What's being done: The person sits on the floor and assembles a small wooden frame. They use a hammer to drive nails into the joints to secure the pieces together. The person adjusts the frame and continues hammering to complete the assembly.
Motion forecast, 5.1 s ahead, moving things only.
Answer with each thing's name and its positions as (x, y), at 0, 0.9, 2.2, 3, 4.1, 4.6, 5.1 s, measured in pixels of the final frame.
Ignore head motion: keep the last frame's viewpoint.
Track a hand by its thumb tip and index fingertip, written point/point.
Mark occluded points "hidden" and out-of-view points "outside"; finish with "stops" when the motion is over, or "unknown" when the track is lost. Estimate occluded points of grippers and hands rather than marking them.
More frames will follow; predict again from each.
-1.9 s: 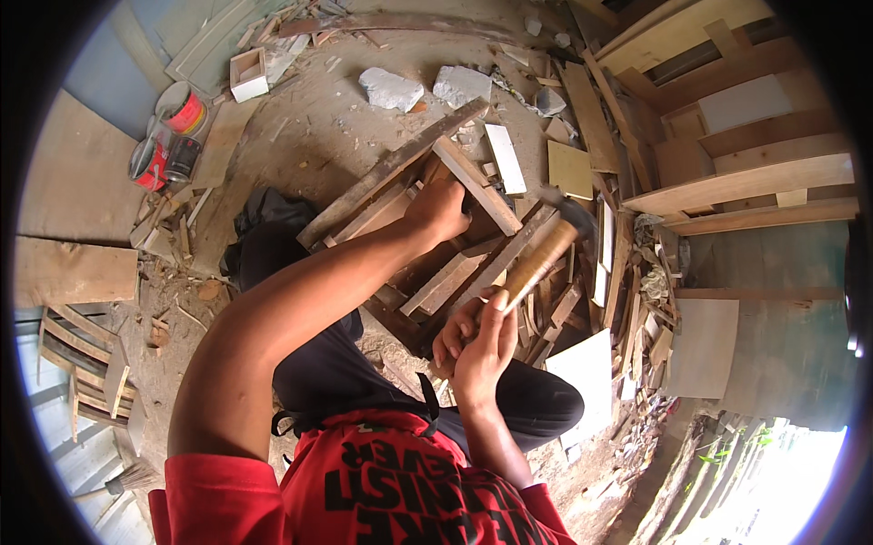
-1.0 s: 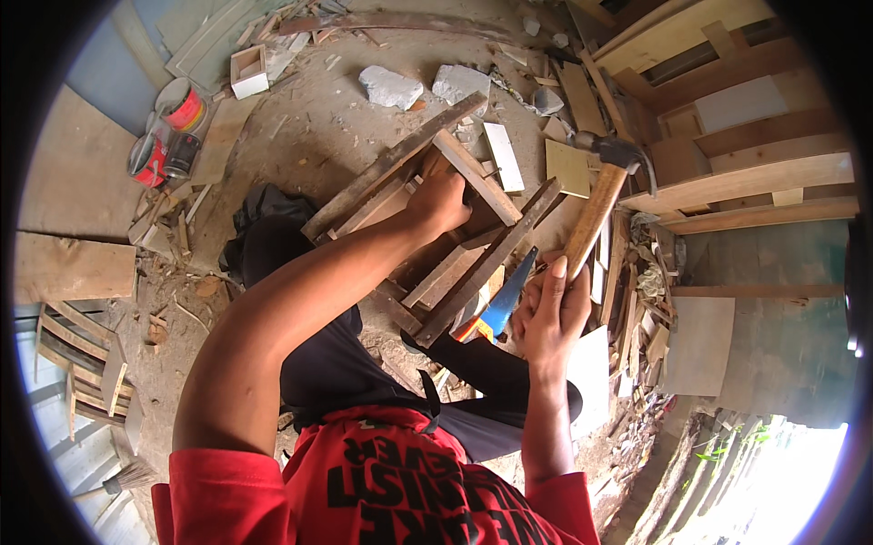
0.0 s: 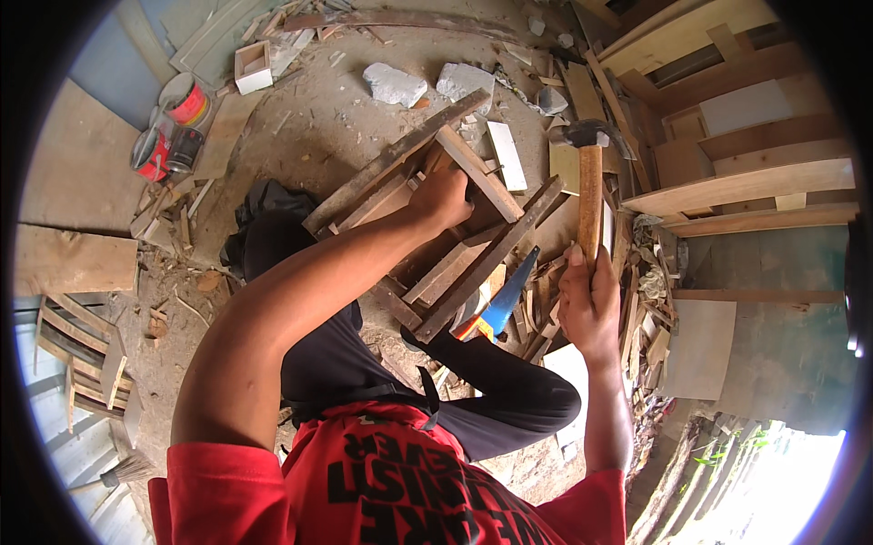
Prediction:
claw hammer with wooden handle: (591, 193) (540, 209) (532, 206) (547, 208) (543, 207) (551, 214) (625, 176)
right hand: (569, 258)/(565, 268) (541, 262)/(538, 277) (525, 262)/(527, 281) (538, 258)/(539, 274) (543, 258)/(538, 277) (539, 264)/(537, 284) (580, 238)/(562, 255)

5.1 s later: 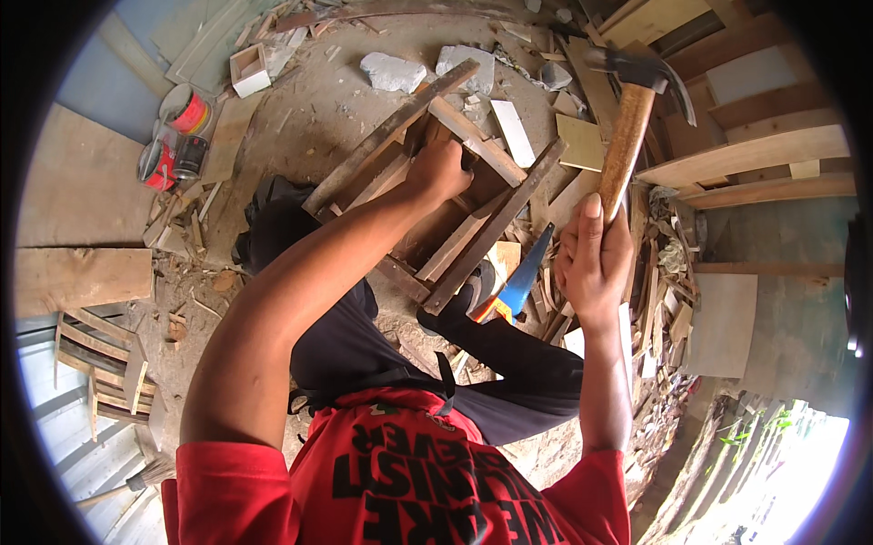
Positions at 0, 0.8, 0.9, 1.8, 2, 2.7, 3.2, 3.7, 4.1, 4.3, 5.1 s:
claw hammer with wooden handle: (626, 136) (564, 167) (554, 163) (530, 177) (537, 175) (566, 163) (574, 258) (533, 303) (529, 317) (544, 353) (537, 281)
small wooden frame: (439, 193) (437, 185) (437, 183) (445, 184) (442, 187) (441, 185) (440, 185) (464, 189) (464, 189) (464, 189) (449, 195)
short wooden block: (436, 134) hidden hidden hidden hidden hidden hidden (415, 205) (502, 305) (495, 334) hidden
left hand: (469, 176)/(454, 167) (464, 140)/(482, 110) (459, 151)/(476, 122) (463, 159)/(476, 128) (462, 155)/(475, 130) (460, 132)/(476, 121) (458, 193)/(443, 159) (410, 213)/(400, 188) (522, 329)/(520, 285) (513, 349)/(501, 329) (452, 255)/(441, 250)
right hand: (585, 204)/(569, 224) (557, 213)/(537, 235) (555, 215)/(536, 236) (531, 227)/(520, 247) (538, 225)/(526, 250) (569, 213)/(550, 241) (541, 281)/(526, 294) (503, 315)/(498, 316) (475, 343)/(489, 342) (485, 391)/(506, 350) (513, 295)/(524, 302)

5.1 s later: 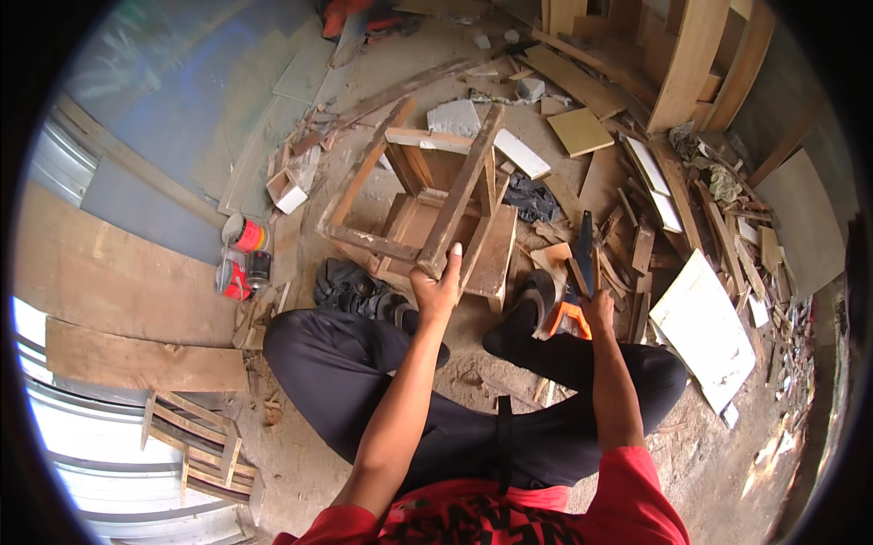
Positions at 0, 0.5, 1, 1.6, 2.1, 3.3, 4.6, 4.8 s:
claw hammer with wooden handle: (596, 272) (605, 268) (533, 283) (460, 210) (463, 212) (447, 220) (462, 218) (457, 219)
small wooden frame: (416, 191) (380, 122) (396, 183) (372, 184) (397, 177) (394, 184) (393, 201) (392, 194)
left hand: (460, 249)/(454, 252) (399, 164)/(375, 145) (367, 261)/(357, 218) (370, 249)/(345, 216) (373, 253)/(351, 207) (368, 244)/(360, 216) (369, 258)/(354, 216) (368, 256)/(353, 215)
right hand: (579, 296)/(594, 299) (593, 283)/(597, 295) (552, 321)/(550, 316) (489, 227)/(473, 196) (500, 252)/(489, 218) (468, 226)/(459, 218) (494, 231)/(486, 223) (484, 227)/(478, 212)

